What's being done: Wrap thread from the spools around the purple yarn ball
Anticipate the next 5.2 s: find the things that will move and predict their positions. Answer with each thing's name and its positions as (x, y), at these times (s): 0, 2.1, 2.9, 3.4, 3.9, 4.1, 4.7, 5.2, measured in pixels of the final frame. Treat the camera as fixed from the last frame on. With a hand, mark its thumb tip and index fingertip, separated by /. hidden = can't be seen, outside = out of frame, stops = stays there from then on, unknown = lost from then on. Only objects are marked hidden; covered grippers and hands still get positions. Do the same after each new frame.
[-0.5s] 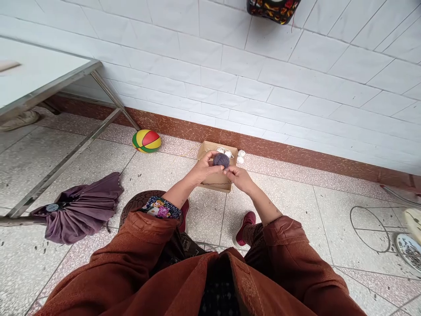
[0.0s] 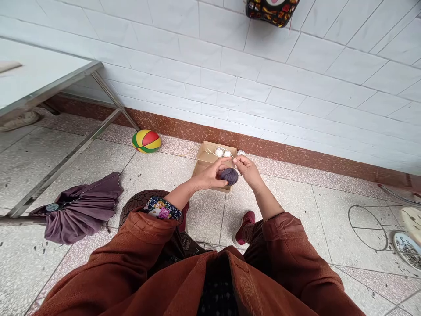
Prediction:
purple yarn ball: (229, 176) (228, 169) (230, 173) (228, 179) (222, 171) (229, 178) (228, 179) (226, 180)
left hand: (228, 185)/(234, 161) (229, 177)/(234, 159) (228, 179)/(231, 162) (227, 187)/(231, 167) (226, 180)/(226, 167) (226, 183)/(231, 167) stops
right hand: (231, 158)/(234, 165) (231, 160)/(231, 167) (231, 161)/(232, 166) (231, 167)/(234, 172) (228, 174)/(229, 177) (229, 168)/(231, 173) (227, 169)/(229, 175) (230, 167)/(233, 172)

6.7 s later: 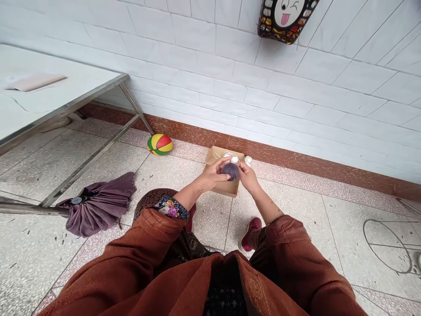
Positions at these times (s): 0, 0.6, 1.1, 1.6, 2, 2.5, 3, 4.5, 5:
purple yarn ball: (230, 172) (237, 165) (229, 156) (239, 166) (239, 162) (232, 162) (236, 161) (236, 166) (230, 160)
left hand: (230, 176)/(233, 160) (236, 171)/(243, 157) (231, 163)/(233, 151) (239, 165)/(244, 158) (238, 161)/(244, 156) (237, 169)/(235, 158) (234, 160)/(239, 154) (236, 173)/(240, 159) (234, 162)/(232, 157)
right hand: (231, 165)/(234, 171) (240, 155)/(241, 161) (234, 163)/(234, 167) (242, 154)/(242, 158) (239, 161)/(241, 166) (236, 168)/(237, 172) (239, 162)/(241, 169) (249, 156)/(245, 161) (230, 174)/(231, 179)

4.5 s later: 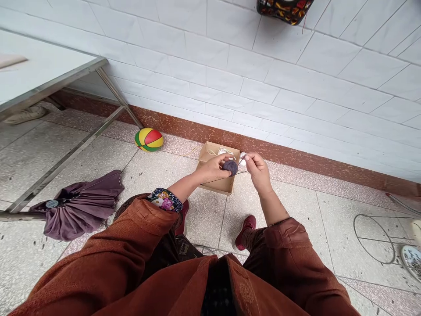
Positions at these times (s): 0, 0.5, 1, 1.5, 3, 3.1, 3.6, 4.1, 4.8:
purple yarn ball: (230, 167) (224, 160) (236, 170) (231, 172) (234, 171) (234, 170) (229, 169) (227, 160) (235, 168)
left hand: (230, 174)/(235, 158) (228, 162)/(226, 156) (234, 175)/(239, 162) (234, 179)/(236, 167) (233, 174)/(238, 163) (232, 171)/(238, 161) (231, 173)/(234, 165) (228, 162)/(228, 158) (235, 171)/(240, 162)
right hand: (244, 156)/(240, 161) (223, 176)/(224, 181) (240, 161)/(239, 166) (241, 158)/(238, 164) (240, 160)/(240, 167) (237, 163)/(238, 169) (235, 164)/(235, 169) (225, 175)/(227, 180) (239, 163)/(238, 168)

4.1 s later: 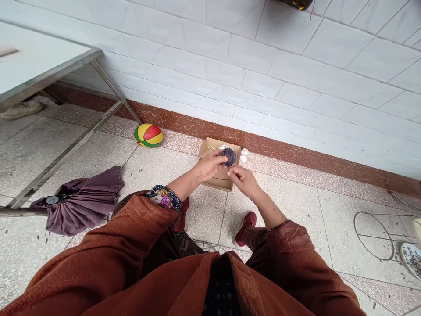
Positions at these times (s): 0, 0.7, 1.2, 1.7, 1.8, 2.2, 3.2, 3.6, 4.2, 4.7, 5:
purple yarn ball: (228, 157) (236, 165) (226, 157) (235, 165) (233, 163) (224, 156) (228, 161) (236, 165) (230, 167) (227, 155) (230, 165)
left hand: (229, 159)/(229, 155) (236, 168)/(241, 159) (231, 165)/(229, 152) (234, 168)/(244, 157) (232, 165)/(242, 155) (228, 163)/(227, 151) (229, 168)/(233, 156) (232, 170)/(241, 160) (230, 175)/(234, 158) (228, 159)/(228, 151) (230, 173)/(234, 159)
right hand: (226, 172)/(228, 177) (240, 159)/(239, 165) (229, 169)/(231, 175) (238, 160)/(237, 164) (237, 162)/(235, 165) (223, 176)/(224, 181) (234, 170)/(234, 175) (239, 162)/(238, 167) (242, 157)/(238, 162) (225, 174)/(227, 180) (238, 161)/(236, 165)

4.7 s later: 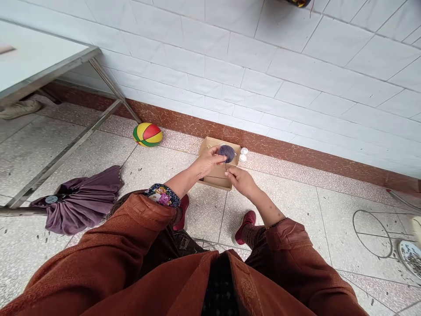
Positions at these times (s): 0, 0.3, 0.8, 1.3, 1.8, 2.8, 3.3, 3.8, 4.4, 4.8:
purple yarn ball: (226, 154) (229, 165) (228, 157) (233, 168) (221, 164) (220, 180) (209, 154) (216, 170) (218, 165) (210, 162)
left hand: (227, 158)/(227, 150) (229, 172)/(233, 159) (228, 161)/(230, 153) (231, 176)/(237, 158) (226, 172)/(225, 161) (221, 186)/(224, 170) (212, 157)/(209, 153) (220, 177)/(219, 168) (219, 172)/(218, 163) (214, 167)/(208, 158)
right hand: (224, 173)/(226, 179) (237, 160)/(235, 164) (226, 170)/(226, 174) (236, 158)/(235, 163) (225, 170)/(226, 173) (223, 161)/(223, 165) (216, 177)/(213, 178) (217, 157)/(217, 160) (222, 165)/(218, 166) (214, 184)/(217, 187)

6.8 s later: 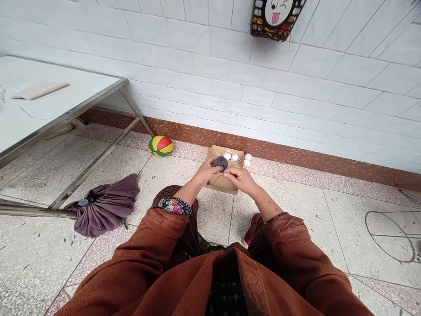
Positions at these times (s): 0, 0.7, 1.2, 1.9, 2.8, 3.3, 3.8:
purple yarn ball: (220, 163) (220, 159) (231, 170) (223, 165) (223, 162) (230, 163) (225, 163)
left hand: (223, 168)/(221, 160) (223, 163)/(221, 157) (230, 176)/(233, 161) (226, 171)/(226, 162) (227, 168)/(225, 159) (230, 168)/(232, 158) (230, 170)/(228, 159)
right hand: (222, 175)/(222, 177) (222, 176)/(223, 180) (235, 158)/(235, 163) (228, 168)/(228, 171) (223, 174)/(223, 177) (232, 164)/(232, 168) (231, 164)/(230, 168)

